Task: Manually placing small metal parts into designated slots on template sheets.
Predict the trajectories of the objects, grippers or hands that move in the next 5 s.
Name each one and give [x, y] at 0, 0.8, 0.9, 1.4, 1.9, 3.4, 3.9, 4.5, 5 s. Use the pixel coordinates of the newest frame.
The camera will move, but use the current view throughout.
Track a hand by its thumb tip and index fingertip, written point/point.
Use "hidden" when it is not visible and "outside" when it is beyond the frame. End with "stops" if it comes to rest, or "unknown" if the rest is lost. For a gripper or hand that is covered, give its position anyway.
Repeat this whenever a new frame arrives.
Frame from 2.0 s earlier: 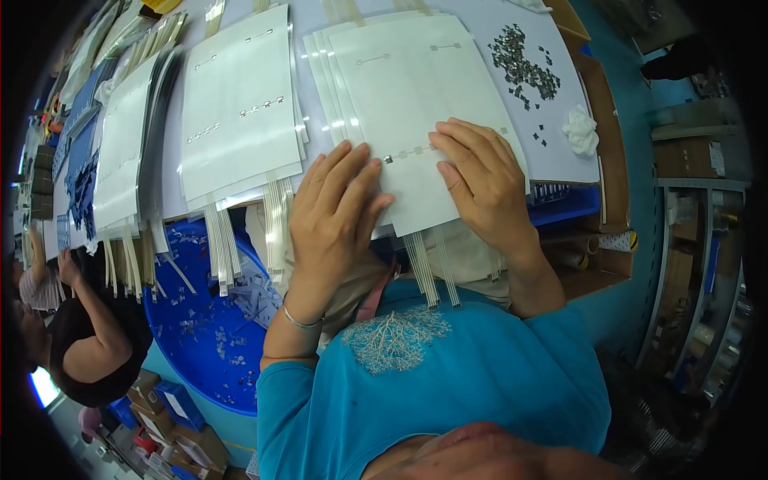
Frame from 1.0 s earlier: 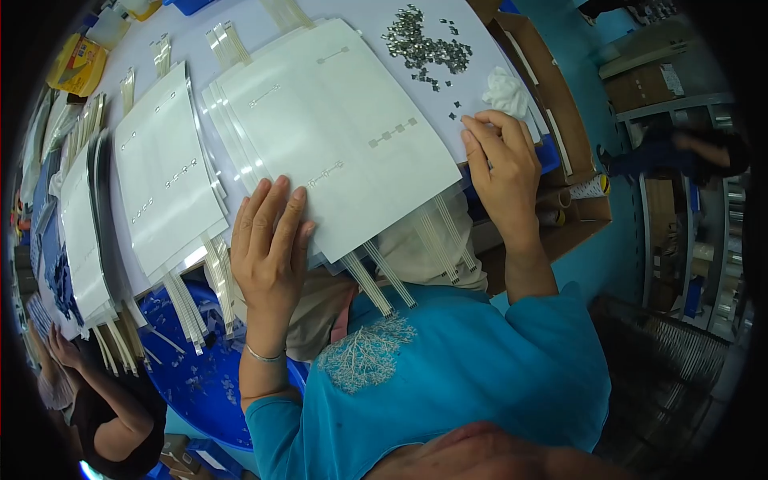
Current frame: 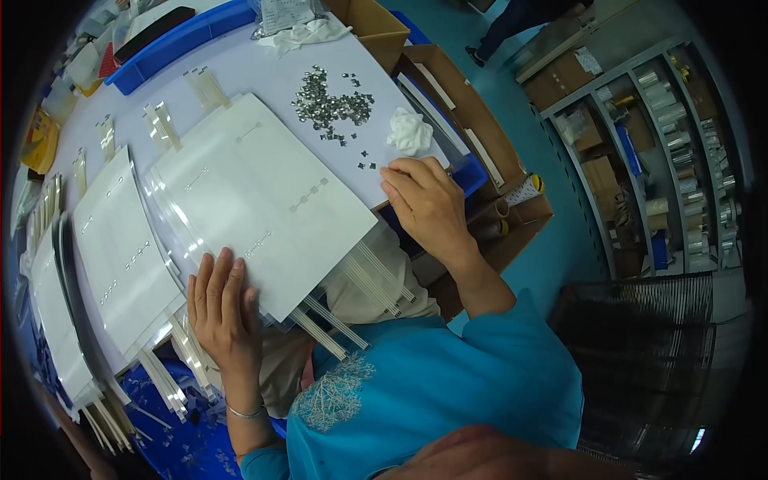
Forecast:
small square metal dome: [382, 169] [362, 170] [332, 191] [247, 251] stops
small square metal dome: hidden hidden hidden hidden hidden [368, 164] [252, 246] stops
left hand: [246, 284]/[235, 260] [248, 284]/[235, 261] [259, 283]/[237, 257] [273, 280]/[225, 248] [273, 280]/[229, 249] [278, 278]/[233, 240] [283, 281]/[233, 240] [280, 274]/[254, 237] [274, 272]/[259, 238]
right hand: [385, 183]/[384, 171] [370, 194]/[366, 172] [349, 212]/[340, 186] [286, 259]/[259, 242] [294, 243]/[267, 222] [386, 176]/[379, 161] [293, 254]/[270, 236] [369, 188]/[363, 179] [385, 175]/[384, 161]

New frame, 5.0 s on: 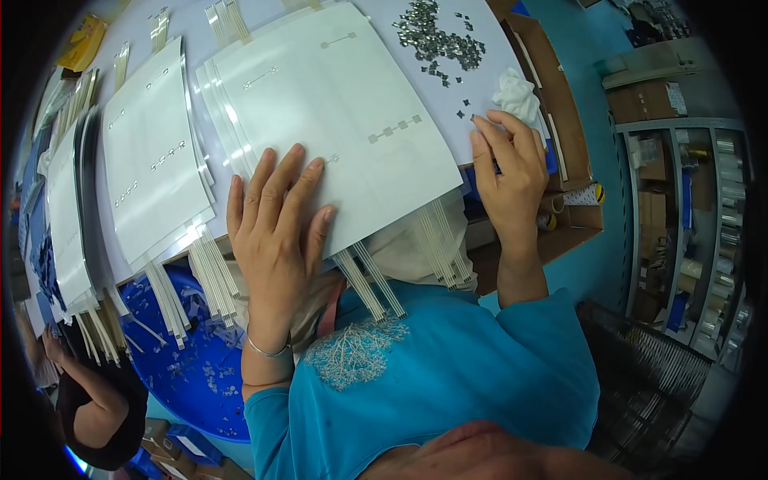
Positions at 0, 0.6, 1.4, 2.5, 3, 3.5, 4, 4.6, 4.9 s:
small square metal dome: [473, 118] [382, 143] [331, 162] [331, 162] [331, 162] hidden hidden hidden hidden
small square metal dome: hidden hidden hidden hidden hidden [462, 110] [465, 128] [461, 127] [410, 138]
left hand: [326, 204]/[319, 162] [333, 207]/[301, 147] [343, 208]/[317, 148] [351, 209]/[312, 134] [348, 208]/[313, 138] [388, 206]/[377, 143] [384, 200]/[373, 143] [379, 195]/[372, 143] [390, 193]/[370, 139]
right hand: [476, 134]/[479, 118] [410, 174]/[399, 140] [417, 165]/[408, 143] [401, 165]/[382, 138] [405, 175]/[389, 157] [465, 123]/[464, 108] [468, 125]/[465, 118] [465, 143]/[461, 126] [428, 155]/[422, 132]

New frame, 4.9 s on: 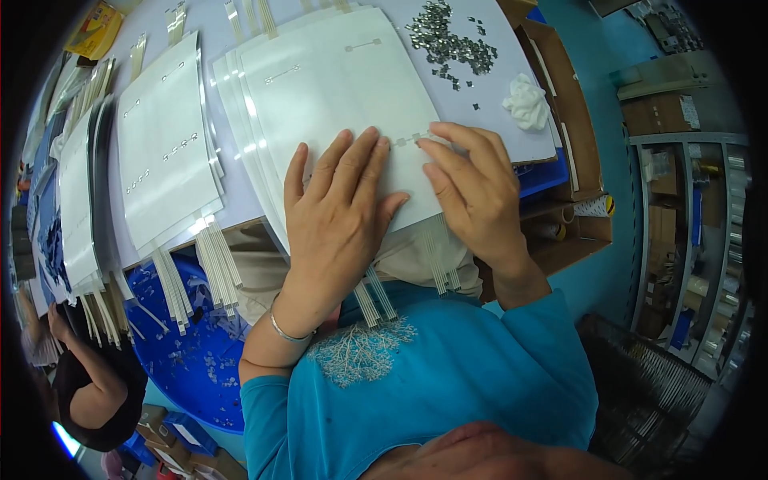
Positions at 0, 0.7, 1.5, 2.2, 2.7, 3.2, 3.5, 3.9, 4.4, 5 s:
small square metal dome: [416, 140] [398, 143] stops
small square metal dome: hidden hidden hidden [461, 138] [416, 139] stops
left hand: [397, 194]/[379, 140] [401, 195]/[378, 141] [397, 196]/[377, 140] [404, 193]/[395, 142] [407, 192]/[396, 137] [406, 188]/[390, 131] [418, 188]/[415, 133] [414, 179]/[416, 134] [407, 178]/[412, 131] [387, 188]/[397, 139]
right hand: [436, 158]/[431, 135] [424, 157]/[414, 137] [441, 165]/[412, 139] [468, 156]/[464, 138] [428, 160]/[421, 137] [433, 156]/[431, 128] [439, 162]/[437, 137] [429, 160]/[432, 137] [427, 158]/[428, 136] [410, 165]/[419, 142]

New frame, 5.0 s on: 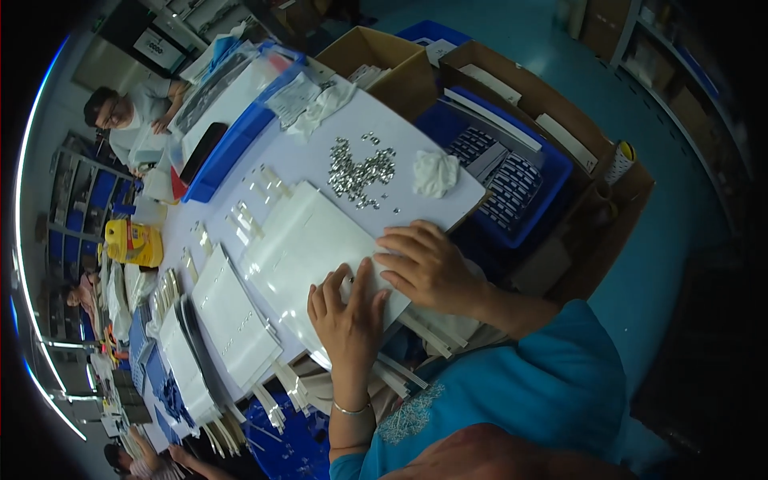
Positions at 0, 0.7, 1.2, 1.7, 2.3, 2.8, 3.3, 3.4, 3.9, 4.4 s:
left hand: [385, 294]/[367, 261] [368, 296]/[355, 268] [360, 298]/[350, 276] [352, 298]/[347, 274] [430, 420]/[459, 396] [436, 306]/[457, 318] [426, 291]/[446, 292] [433, 290]/[452, 292] [458, 267]/[474, 267] [518, 237]/[526, 236]

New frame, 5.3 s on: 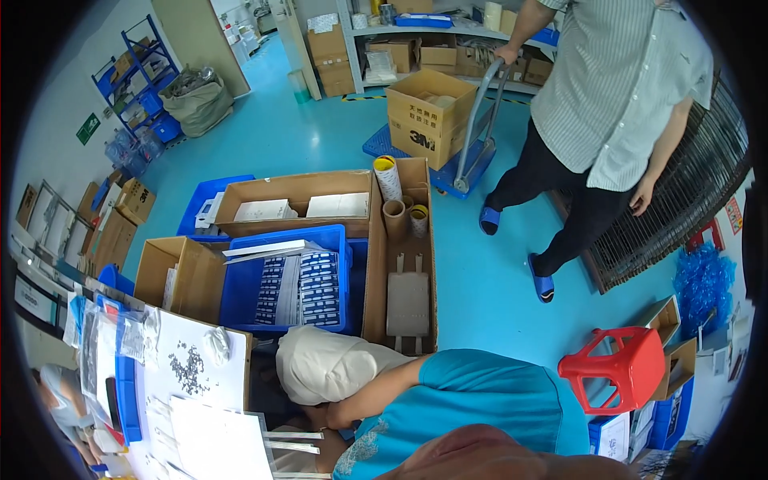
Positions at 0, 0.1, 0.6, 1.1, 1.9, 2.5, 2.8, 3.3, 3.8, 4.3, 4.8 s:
small square metal dome: hidden hidden hidden hidden [206, 403] [202, 399] [211, 404] [214, 403] [225, 424] stops
left hand: [369, 275]/[375, 271] [373, 271]/[377, 268] [371, 287]/[371, 284] [318, 411]/[319, 407] [247, 447]/[221, 442] [267, 437]/[228, 426] [265, 438]/[236, 424] stops
right hand: [343, 427]/[333, 423] [344, 425]/[334, 421] [351, 425]/[346, 423] [367, 448]/[369, 445] [239, 337]/[224, 330] [222, 372]/[219, 369] [233, 378]/[228, 376] [241, 384]/[229, 384] [250, 391]/[232, 409] [253, 400]/[235, 411] [255, 415]/[239, 409]

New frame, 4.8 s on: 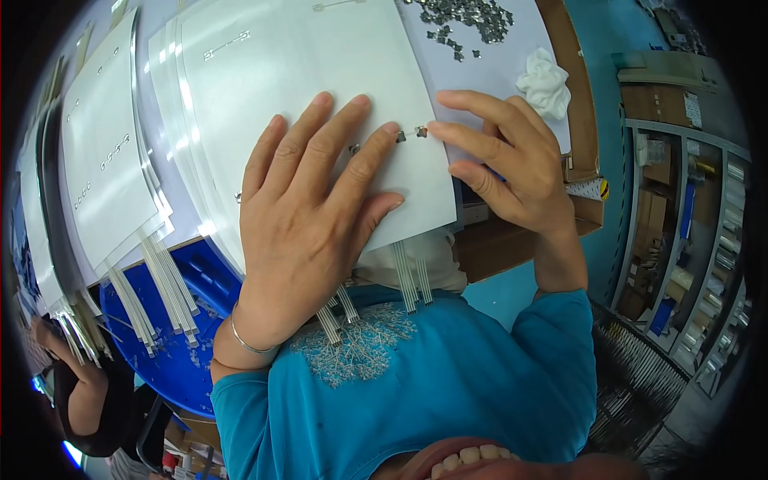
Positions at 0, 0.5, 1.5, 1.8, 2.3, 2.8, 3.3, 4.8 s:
white template sheet with ribbon tails: [317, 110] [317, 110] [317, 110] [317, 110] [317, 110] [321, 123] [339, 188] [337, 193]
small square metal dome: hidden hidden hidden hidden hidden [470, 51] [467, 108] [366, 99]
right hand: [444, 178]/[431, 130] [433, 173]/[428, 125] [446, 172]/[447, 145] [499, 143]/[505, 120] [530, 96]/[533, 79] [477, 52]/[480, 40] [478, 105]/[477, 100] [469, 81]/[468, 54]

